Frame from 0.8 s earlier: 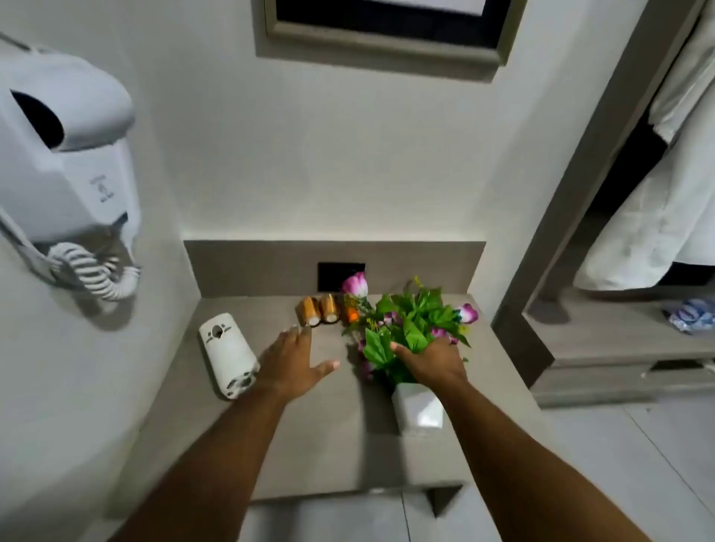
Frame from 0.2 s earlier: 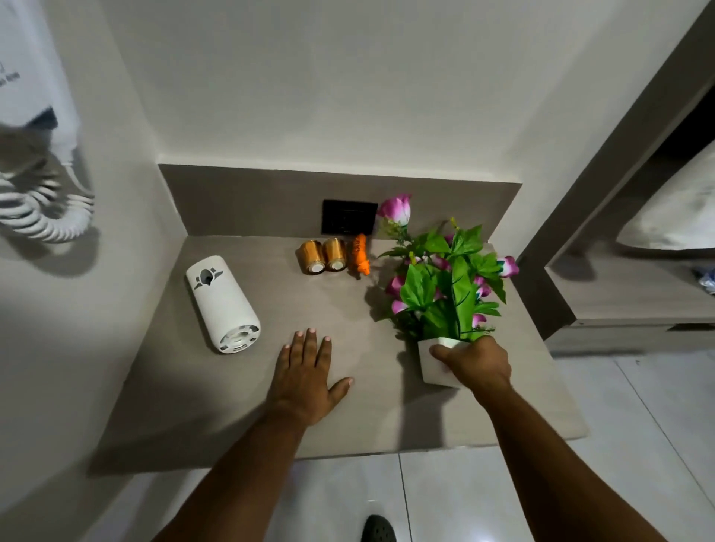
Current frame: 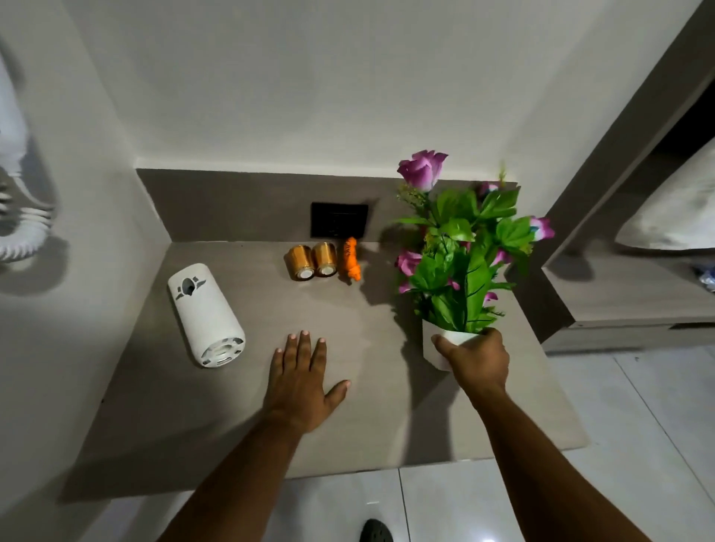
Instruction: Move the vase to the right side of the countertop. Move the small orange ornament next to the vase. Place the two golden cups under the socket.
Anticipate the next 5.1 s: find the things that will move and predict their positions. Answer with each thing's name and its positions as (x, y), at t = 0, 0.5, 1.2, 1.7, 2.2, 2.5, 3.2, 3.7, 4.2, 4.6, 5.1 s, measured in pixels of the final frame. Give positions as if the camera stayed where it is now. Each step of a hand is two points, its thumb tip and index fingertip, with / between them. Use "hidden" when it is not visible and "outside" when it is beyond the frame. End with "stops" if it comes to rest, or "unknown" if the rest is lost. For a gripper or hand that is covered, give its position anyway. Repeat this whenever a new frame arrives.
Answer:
white vase with purple flowers: (460, 277) (479, 223) (499, 205) stops
small orange tiger figurine: (351, 260) (351, 260) (351, 260) (351, 260) (354, 254) (414, 258) (428, 267) stops
golden candle cup: (301, 263) (301, 263) (301, 263) (301, 263) (301, 263) (301, 263) (301, 263) (310, 265) (311, 246) stops
golden candle cup: (325, 258) (325, 258) (325, 258) (325, 258) (325, 258) (325, 258) (325, 258) (343, 258) (363, 249) stops
left hand: (346, 380)/(319, 341) (350, 348)/(320, 312) (353, 344)/(321, 314) (353, 344)/(321, 312) (353, 341)/(320, 306) (352, 340)/(320, 307) (313, 279)/(286, 270) (323, 263)/(302, 262) (326, 256)/(306, 247) (311, 262)/(280, 240) (227, 300)/(208, 311)
right hand: (433, 338)/(474, 338) (447, 292)/(486, 283) (460, 268)/(496, 258) (416, 285)/(433, 281) (353, 262)/(362, 269) (409, 266)/(420, 276) (353, 249)/(367, 255) (325, 256)/(344, 259) (351, 261)/(367, 247) (353, 275)/(378, 258) (328, 317)/(355, 290)

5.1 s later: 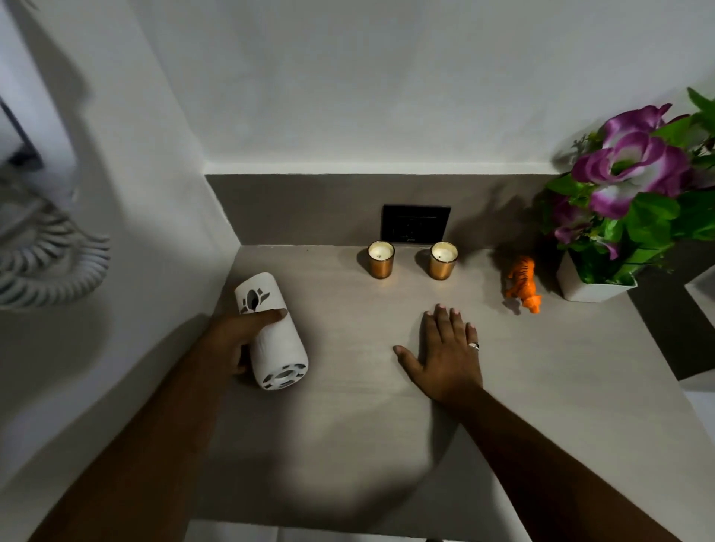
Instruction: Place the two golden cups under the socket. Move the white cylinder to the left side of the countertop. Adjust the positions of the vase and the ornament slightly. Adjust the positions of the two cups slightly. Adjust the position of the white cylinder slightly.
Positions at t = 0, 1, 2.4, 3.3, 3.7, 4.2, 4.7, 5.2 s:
white vase with purple flowers: (631, 212) (631, 212) (642, 195) (627, 204) stops
small orange tiger figurine: (524, 284) (524, 284) (524, 284) (528, 265) (528, 276) stops
white cylinder with lotus design: (271, 332) (250, 245) (254, 245) (254, 245) (254, 245) (254, 245) (251, 244) (238, 225)
left hand: (290, 319)/(271, 327) (283, 259)/(235, 249) (407, 355)/(376, 312) (410, 348)/(378, 307) (401, 269)/(376, 252) (398, 267)/(363, 246) (294, 274)/(234, 269) (277, 253)/(228, 253)
right hand: (399, 343)/(430, 308) (396, 343)/(428, 305) (575, 267)/(631, 268) (520, 265)/(537, 278) (426, 267)/(455, 250) (427, 282)/(454, 268) (394, 329)/(422, 296) (393, 328)/(420, 295)

